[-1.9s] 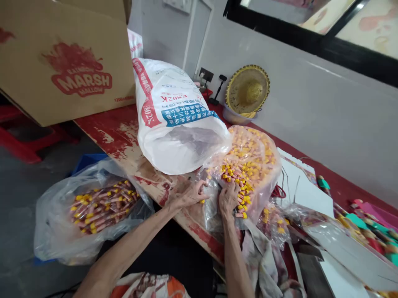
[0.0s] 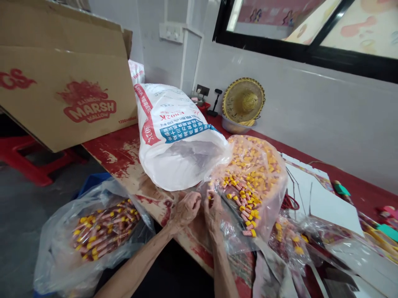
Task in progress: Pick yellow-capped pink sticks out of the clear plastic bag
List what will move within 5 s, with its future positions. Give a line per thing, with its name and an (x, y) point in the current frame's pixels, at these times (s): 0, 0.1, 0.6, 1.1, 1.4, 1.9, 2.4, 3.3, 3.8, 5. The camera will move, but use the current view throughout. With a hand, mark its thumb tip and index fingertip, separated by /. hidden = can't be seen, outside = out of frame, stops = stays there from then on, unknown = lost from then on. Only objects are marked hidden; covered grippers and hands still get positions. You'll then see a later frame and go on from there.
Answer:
bunch of yellow-capped pink sticks: hidden hidden hidden hidden hidden hidden hidden (185, 208) (183, 209) (209, 204)
left hand: (197, 198)/(202, 200) (195, 196)/(199, 197) (195, 197)/(200, 195) (195, 196)/(200, 194) (198, 196)/(203, 195) (200, 197)/(205, 195) (197, 172)/(200, 168) (197, 196)/(199, 193) (195, 198)/(199, 192) (207, 198)/(208, 198)
right hand: (209, 197)/(208, 193) (204, 197)/(201, 195) (207, 195)/(203, 195) (209, 198)/(206, 195) (207, 198)/(205, 194) (208, 198)/(206, 193) (206, 196)/(202, 194) (211, 195)/(206, 199) (213, 197)/(207, 197) (225, 198)/(220, 193)

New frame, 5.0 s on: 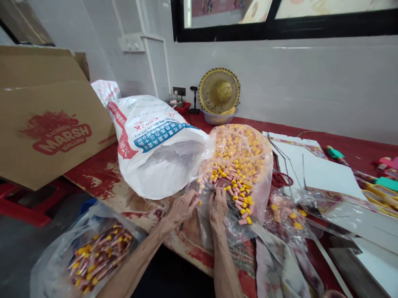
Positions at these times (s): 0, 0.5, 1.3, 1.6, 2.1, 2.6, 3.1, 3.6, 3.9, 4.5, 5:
yellow-capped pink stick: hidden (219, 192) (212, 196) (210, 197) stops
left hand: (196, 198)/(197, 198) (196, 200)/(198, 200) (197, 201)/(197, 203) (194, 201)/(195, 203) (194, 204)/(196, 207) (196, 203)/(196, 205) stops
right hand: (215, 193)/(210, 189) (217, 190)/(214, 188) (208, 193)/(205, 192) (209, 194)/(204, 195) (209, 194)/(204, 196) (208, 194)/(204, 197) (209, 194)/(204, 197) (208, 194)/(203, 195) (207, 194)/(203, 193) (207, 195)/(202, 197) (207, 195)/(203, 192)

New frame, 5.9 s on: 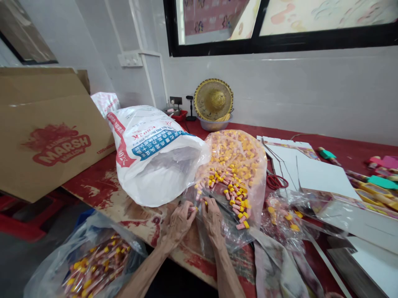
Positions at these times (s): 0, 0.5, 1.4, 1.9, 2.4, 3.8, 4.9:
right hand: (204, 200)/(199, 202) (206, 199)/(203, 195) (207, 199)/(207, 193) (205, 201)/(202, 199) (205, 200)/(201, 201) (206, 200)/(205, 195) (206, 201)/(204, 194)

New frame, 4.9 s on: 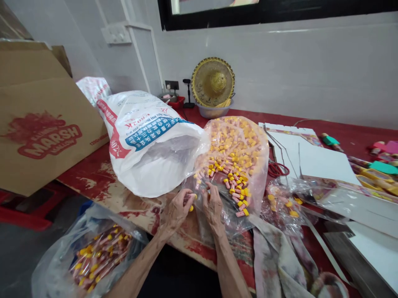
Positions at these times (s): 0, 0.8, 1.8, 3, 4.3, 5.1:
yellow-capped pink stick: (208, 191) (209, 190) (196, 198) (204, 196) hidden hidden
right hand: (206, 191)/(204, 184) (207, 191)/(203, 184) (197, 189)/(196, 183) (208, 190)/(205, 183) (206, 191)/(201, 189) (205, 191)/(201, 190)

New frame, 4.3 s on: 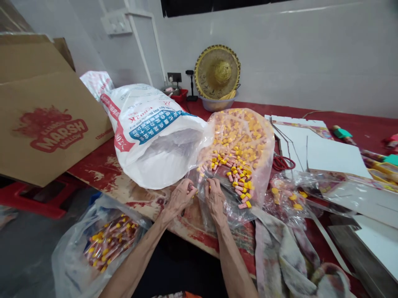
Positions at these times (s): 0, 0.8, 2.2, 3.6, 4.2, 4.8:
left hand: (193, 188)/(193, 187) (191, 186)/(193, 175) (193, 193)/(198, 183) (195, 194)/(200, 189) stops

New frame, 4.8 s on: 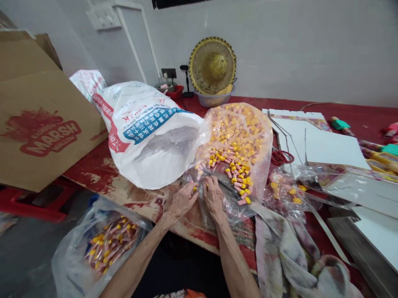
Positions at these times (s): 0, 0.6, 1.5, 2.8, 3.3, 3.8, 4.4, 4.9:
bunch of yellow-capped pink sticks: (195, 189) (193, 188) (190, 193) (183, 191) (182, 195) (182, 197) hidden hidden
yellow-capped pink stick: (205, 185) (205, 183) (206, 179) (206, 179) (207, 180) (207, 179) (209, 189) (194, 194)
left hand: (194, 192)/(198, 187) (193, 194)/(197, 183) (192, 191)/(193, 187) (183, 193)/(182, 191) (176, 198)/(178, 199) (174, 201)/(181, 194) (185, 200)/(187, 197) (152, 212)/(156, 209)
right hand: (206, 183)/(202, 180) (206, 182)/(201, 180) (207, 180)/(202, 177) (206, 179)/(200, 179) (207, 179)/(201, 178) (206, 178)/(201, 175) (204, 187)/(206, 183) (188, 192)/(192, 191)

